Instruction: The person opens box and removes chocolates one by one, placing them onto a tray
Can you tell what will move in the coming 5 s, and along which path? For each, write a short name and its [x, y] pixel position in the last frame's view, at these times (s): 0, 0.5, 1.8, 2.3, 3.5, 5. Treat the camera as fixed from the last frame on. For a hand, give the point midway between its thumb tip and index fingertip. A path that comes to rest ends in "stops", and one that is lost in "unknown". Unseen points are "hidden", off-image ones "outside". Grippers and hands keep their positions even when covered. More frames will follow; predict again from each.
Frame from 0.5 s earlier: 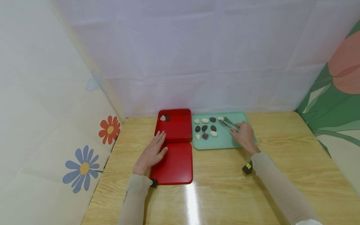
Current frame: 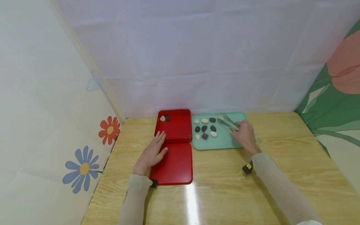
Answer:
metal tongs: [229, 122] [223, 120] [198, 117] [190, 116] [177, 117] [174, 121]
right hand: [226, 125] [218, 124] [192, 121] [184, 119] [172, 122] [168, 127]

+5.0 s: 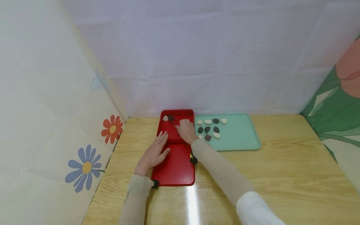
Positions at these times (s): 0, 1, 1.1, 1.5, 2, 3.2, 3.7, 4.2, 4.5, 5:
metal tongs: [177, 121] [178, 118] [178, 118] [180, 117] [186, 117] [207, 117] [214, 118] [221, 121] [226, 125] [231, 130]
dark square chocolate: [170, 118] [171, 115] [171, 115] [173, 113] [177, 112] [196, 110] [203, 111] [210, 113] [215, 117] [221, 121]
right hand: [171, 127] [173, 124] [173, 124] [176, 123] [182, 124] [203, 126] [210, 126] [216, 125] [222, 131] [227, 133]

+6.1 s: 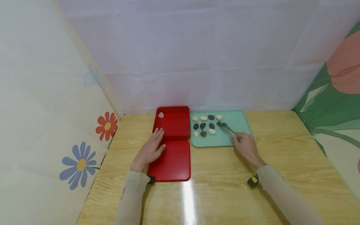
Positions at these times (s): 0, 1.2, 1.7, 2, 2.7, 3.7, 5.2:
metal tongs: [229, 130] [218, 127] [207, 123] [201, 120] [185, 113] [173, 115] [168, 115]
right hand: [226, 136] [214, 133] [202, 128] [195, 124] [181, 118] [168, 120] [164, 120]

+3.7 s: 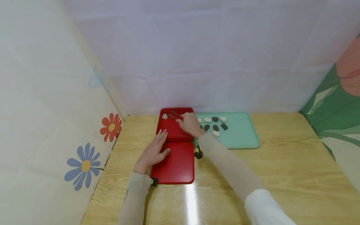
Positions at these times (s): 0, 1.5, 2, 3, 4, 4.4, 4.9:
metal tongs: [177, 116] [172, 116] [170, 117] [175, 116] [186, 115] [193, 116] [200, 118]
white chocolate piece: [164, 116] [164, 116] [164, 116] [168, 114] [177, 112] [182, 112] [189, 114]
right hand: [172, 122] [168, 121] [166, 122] [172, 121] [183, 121] [190, 123] [196, 125]

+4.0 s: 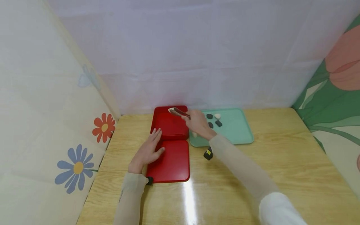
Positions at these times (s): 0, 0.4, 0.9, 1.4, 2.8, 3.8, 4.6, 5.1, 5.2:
metal tongs: [180, 113] [187, 114] [195, 116] [208, 115] [225, 128] [228, 136] [232, 135] stops
white chocolate piece: [171, 110] [176, 111] [183, 112] [197, 110] [214, 122] [218, 130] [220, 128] stops
right hand: [177, 119] [185, 121] [191, 123] [204, 118] [221, 133] [224, 142] [228, 140] [231, 138] [232, 138]

